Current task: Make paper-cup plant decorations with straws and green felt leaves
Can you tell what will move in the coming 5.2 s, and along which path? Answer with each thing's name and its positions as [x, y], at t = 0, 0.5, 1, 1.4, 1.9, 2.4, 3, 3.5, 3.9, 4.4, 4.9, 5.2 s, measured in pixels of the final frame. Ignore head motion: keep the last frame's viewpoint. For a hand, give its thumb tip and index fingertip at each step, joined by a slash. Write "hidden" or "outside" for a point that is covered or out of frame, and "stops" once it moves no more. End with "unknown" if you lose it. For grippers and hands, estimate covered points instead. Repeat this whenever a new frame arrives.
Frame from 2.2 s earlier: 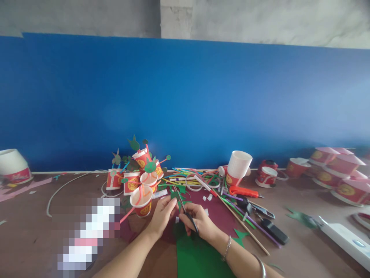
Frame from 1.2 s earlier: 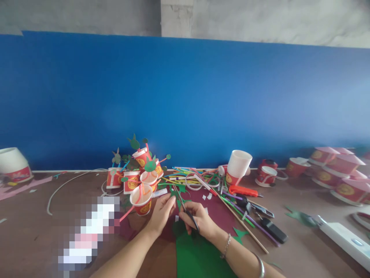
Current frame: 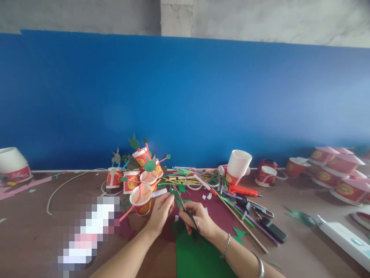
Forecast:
right hand: [177, 215]/[182, 217] [177, 216]/[181, 212] [177, 213]/[182, 202] [177, 213]/[181, 202] [178, 212]/[182, 202] stops

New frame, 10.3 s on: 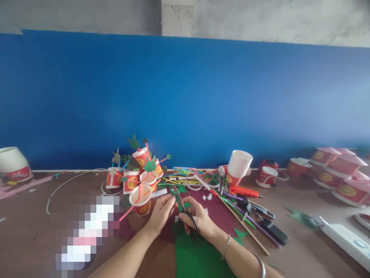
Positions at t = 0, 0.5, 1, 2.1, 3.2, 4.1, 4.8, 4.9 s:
black-handled scissors: [184, 209] [185, 209] [184, 209] [185, 209] [184, 210] [187, 198] [183, 201] [183, 201]
small green felt piece: [175, 195] [174, 195] [175, 195] [175, 196] [174, 196] [180, 209] stops
left hand: [177, 196]/[175, 208] [175, 195]/[171, 208] [177, 196]/[171, 208] [176, 196]/[170, 208] [175, 197]/[171, 207] [178, 210]/[181, 215] [177, 214]/[183, 205] [178, 213]/[184, 206]
right hand: [177, 216]/[181, 206] [177, 214]/[181, 206] [177, 215]/[181, 206] [177, 216]/[181, 206] [177, 217]/[180, 208] [195, 213]/[188, 195] [192, 215]/[183, 197] [192, 215]/[183, 198]

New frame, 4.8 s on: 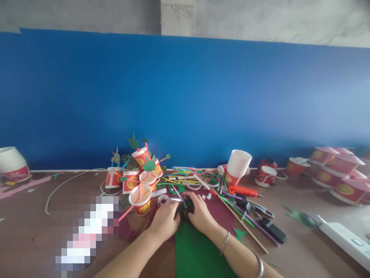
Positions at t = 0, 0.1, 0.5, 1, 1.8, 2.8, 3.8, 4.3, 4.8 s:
black-handled scissors: [183, 201] [183, 201] [191, 196] [189, 198] [179, 207] [179, 211] [179, 210] [184, 200] [179, 207]
left hand: [177, 213]/[183, 204] [178, 213]/[183, 206] [180, 212]/[182, 211] [180, 212]/[181, 204] [178, 213]/[177, 207] [178, 213]/[178, 212] [176, 214]/[179, 207] [174, 213]/[175, 207] [171, 213]/[173, 211]
right hand: [192, 214]/[183, 197] [192, 215]/[183, 197] [192, 210]/[188, 193] [190, 209]/[186, 198] [189, 219]/[178, 205] [188, 223]/[176, 207] [190, 222]/[177, 205] [194, 215]/[183, 199] [189, 218]/[178, 201]

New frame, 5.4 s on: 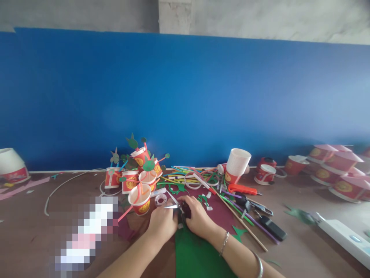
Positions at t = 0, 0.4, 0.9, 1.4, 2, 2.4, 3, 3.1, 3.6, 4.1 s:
black-handled scissors: [179, 206] [177, 207] [180, 198] [185, 194] [189, 203] [190, 203] [182, 200] [184, 199] [195, 198] [192, 200]
left hand: [175, 211]/[176, 205] [172, 210]/[175, 204] [173, 212]/[173, 207] [173, 213]/[174, 207] [175, 213]/[175, 206] [176, 214]/[176, 207] [175, 213]/[176, 211] [176, 209]/[177, 209] [180, 200]/[179, 209] [176, 196]/[174, 204]
right hand: [189, 219]/[178, 203] [189, 219]/[174, 203] [190, 212]/[180, 197] [192, 206]/[186, 192] [186, 208]/[184, 200] [186, 209]/[185, 202] [183, 210]/[181, 202] [184, 211]/[182, 200] [186, 198]/[189, 191] [182, 201]/[184, 196]

